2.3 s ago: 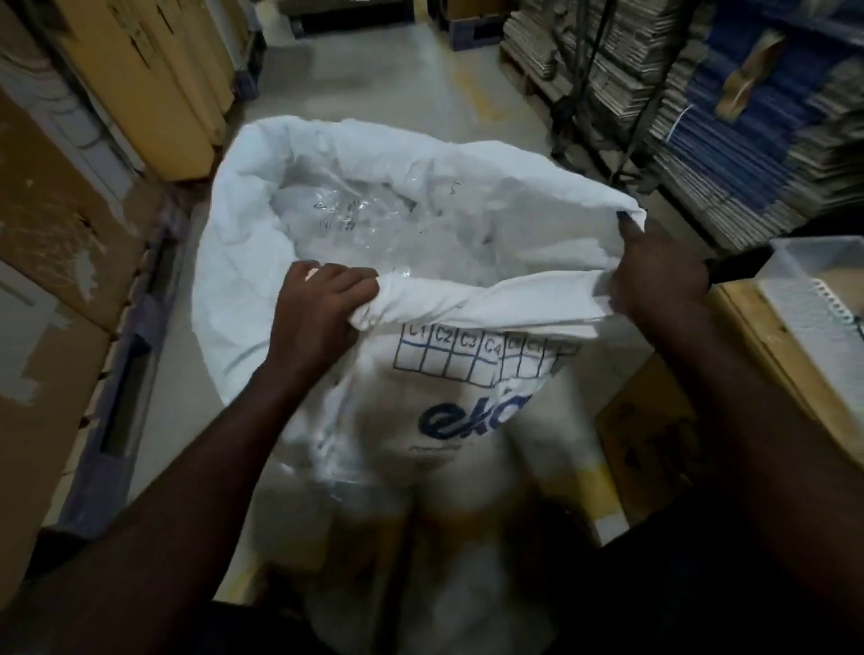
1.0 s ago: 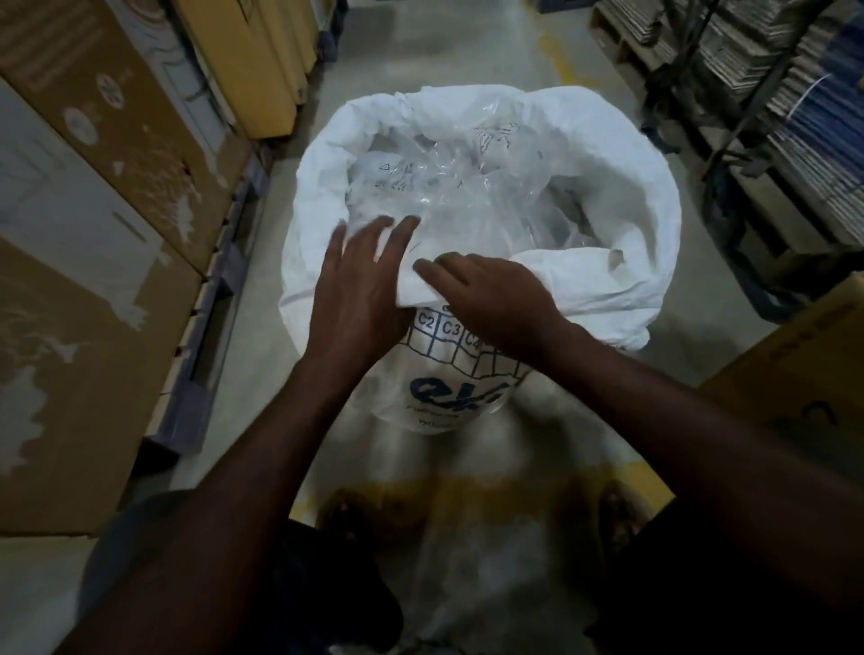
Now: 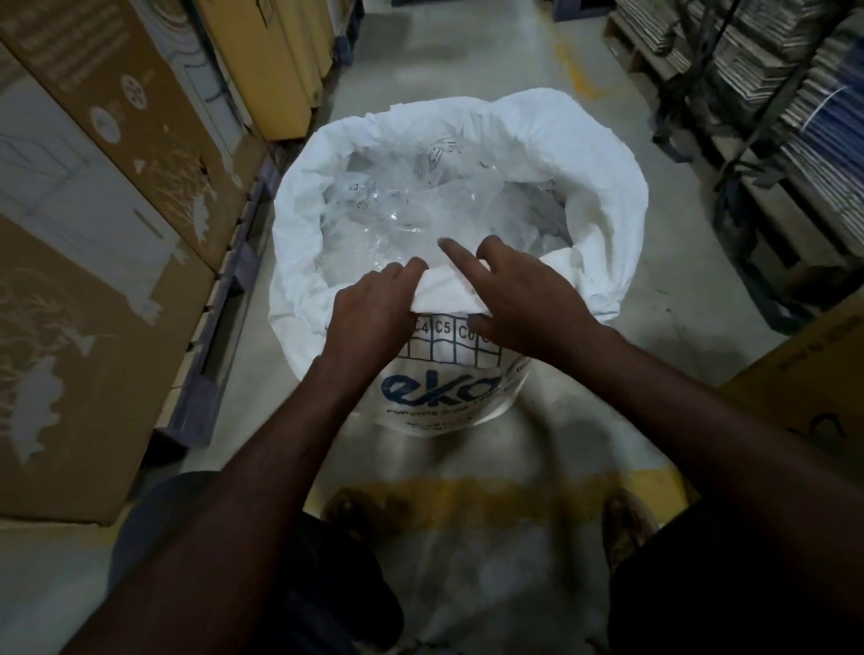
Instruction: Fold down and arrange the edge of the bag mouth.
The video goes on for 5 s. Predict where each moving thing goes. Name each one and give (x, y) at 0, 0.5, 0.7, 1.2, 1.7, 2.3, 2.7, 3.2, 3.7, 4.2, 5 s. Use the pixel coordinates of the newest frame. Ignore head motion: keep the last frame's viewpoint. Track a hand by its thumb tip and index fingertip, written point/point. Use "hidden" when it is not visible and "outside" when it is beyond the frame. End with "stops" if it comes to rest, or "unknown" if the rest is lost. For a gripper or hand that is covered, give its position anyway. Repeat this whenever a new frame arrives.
white woven sack with blue print: (452, 267) (452, 268) (451, 274) (451, 271) (434, 275) (429, 276) (413, 277) (406, 280) (404, 280) (411, 288) (395, 286)
left hand: (405, 305)/(419, 268) (426, 304)/(413, 265) (436, 321)/(424, 265) (409, 326)/(412, 305) (449, 328)/(456, 337) (433, 352)/(436, 314) (428, 336)/(433, 312) (485, 346)/(464, 285) (457, 330)/(485, 294) (497, 333)/(489, 299) (496, 378)/(517, 372)
right hand: (475, 311)/(453, 238) (477, 307)/(461, 232) (471, 323)/(464, 265) (485, 304)/(479, 294) (468, 317)/(447, 300) (493, 326)/(467, 304) (496, 345)/(461, 293) (524, 301)/(507, 249) (534, 333)/(502, 275) (529, 308)/(511, 281) (498, 260)/(470, 243)

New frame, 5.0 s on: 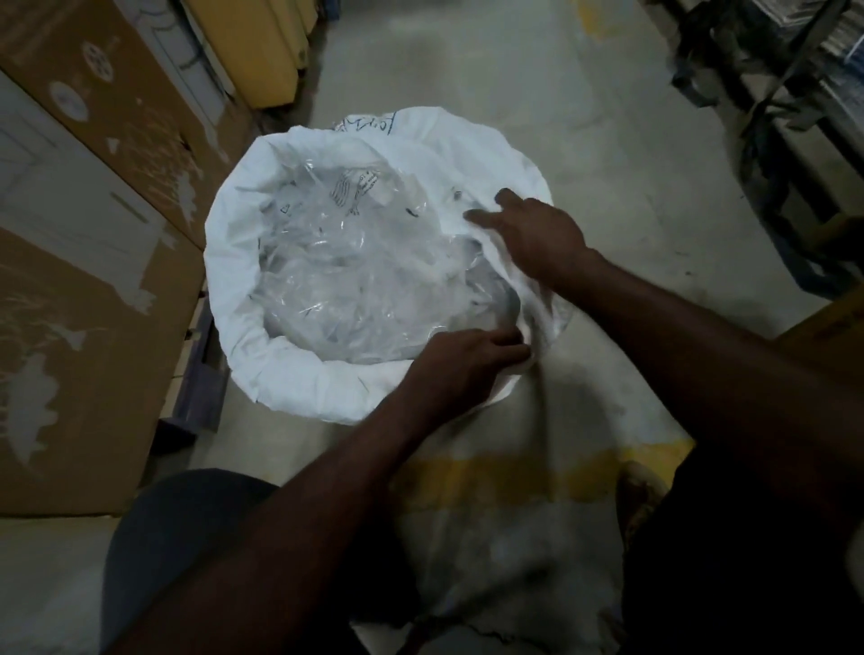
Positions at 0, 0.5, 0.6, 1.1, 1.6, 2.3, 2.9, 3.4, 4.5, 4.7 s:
white woven sack with blue print: (385, 267) (434, 266) (440, 267) (452, 258) (456, 253) (446, 247) (440, 252) (421, 250) (410, 247) (411, 248)
left hand: (498, 366)/(522, 357) (445, 335)/(473, 316) (433, 330)/(450, 312) (399, 317)/(411, 305) (415, 315)/(430, 267) (417, 280)/(435, 241) (436, 312)/(424, 292) (452, 305)/(469, 272) (468, 274)/(481, 240) (484, 293)/(501, 248)
right hand: (499, 231)/(468, 214) (666, 283)/(677, 273) (660, 326)/(677, 309) (478, 352)/(465, 258) (496, 271)/(477, 251) (520, 249)/(474, 220) (541, 329)/(508, 252) (517, 267)/(496, 257) (544, 314)/(511, 225) (571, 264)/(503, 227)

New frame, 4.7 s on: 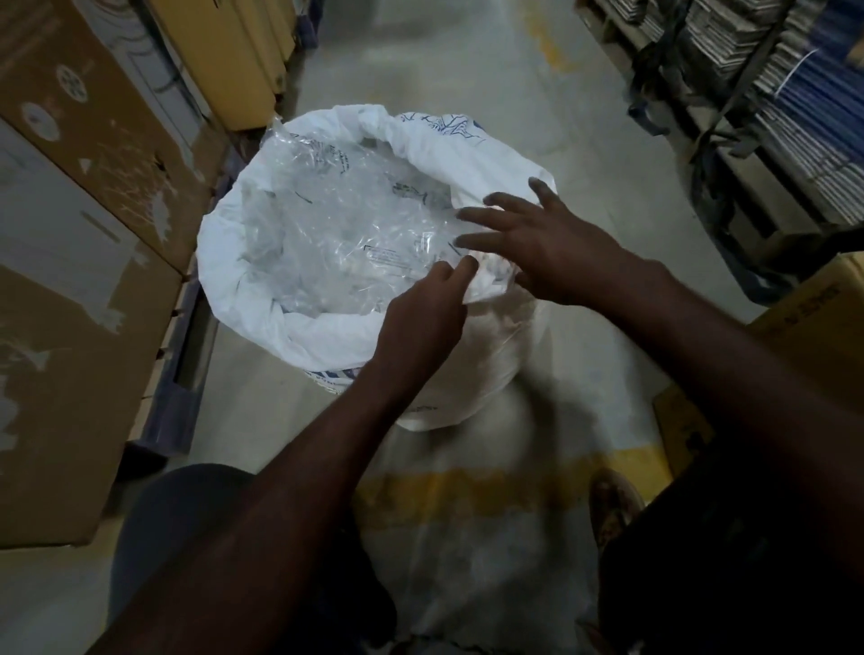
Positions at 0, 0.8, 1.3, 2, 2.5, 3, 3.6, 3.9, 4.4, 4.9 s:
white woven sack with blue print: (382, 263) (375, 267) (378, 272) (412, 295) (421, 291) stops
left hand: (453, 305)/(467, 263) (465, 314)/(479, 288) (457, 333)/(480, 323) (346, 336)/(366, 301) (412, 334)/(398, 257) (386, 302)/(407, 265) (396, 330)/(407, 324) (434, 361)/(423, 291) (418, 340)/(418, 293) (473, 331)/(454, 297)
right hand: (532, 278)/(468, 244) (514, 288)/(476, 263) (530, 253)/(529, 228) (423, 394)/(447, 335) (471, 275)/(461, 264) (420, 355)/(451, 317) (448, 353)/(427, 295) (468, 306)/(445, 292) (531, 263)/(514, 240) (501, 324)/(472, 287)

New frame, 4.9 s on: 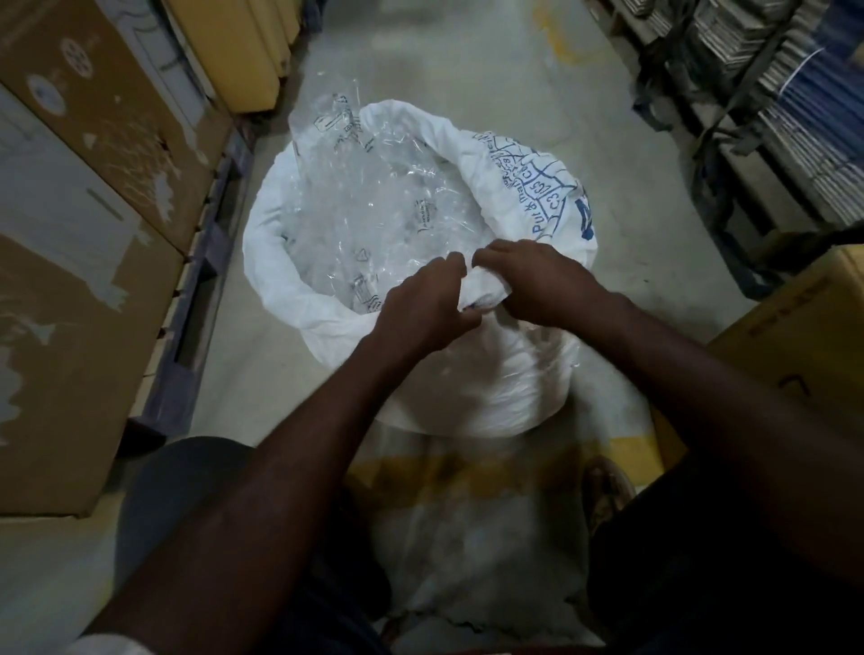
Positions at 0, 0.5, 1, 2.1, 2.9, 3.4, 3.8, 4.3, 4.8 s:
white woven sack with blue print: (425, 267) (426, 263) (426, 266) (441, 259) (522, 249) (524, 242) (528, 240) stops
left hand: (478, 312)/(460, 278) (471, 310)/(460, 254) (438, 304)/(430, 269) (493, 283)/(516, 255) (427, 279)/(455, 263) (476, 278)/(463, 267) (468, 279)/(483, 245) (536, 291)/(537, 241) (532, 280)/(551, 259)
right hand: (505, 306)/(477, 269) (508, 245)/(521, 230) (504, 303)/(505, 273) (608, 178)/(602, 160) (520, 331)/(514, 287) (521, 272)/(498, 265) (606, 261)/(614, 223) (597, 287)/(604, 228) (678, 244)/(680, 241)

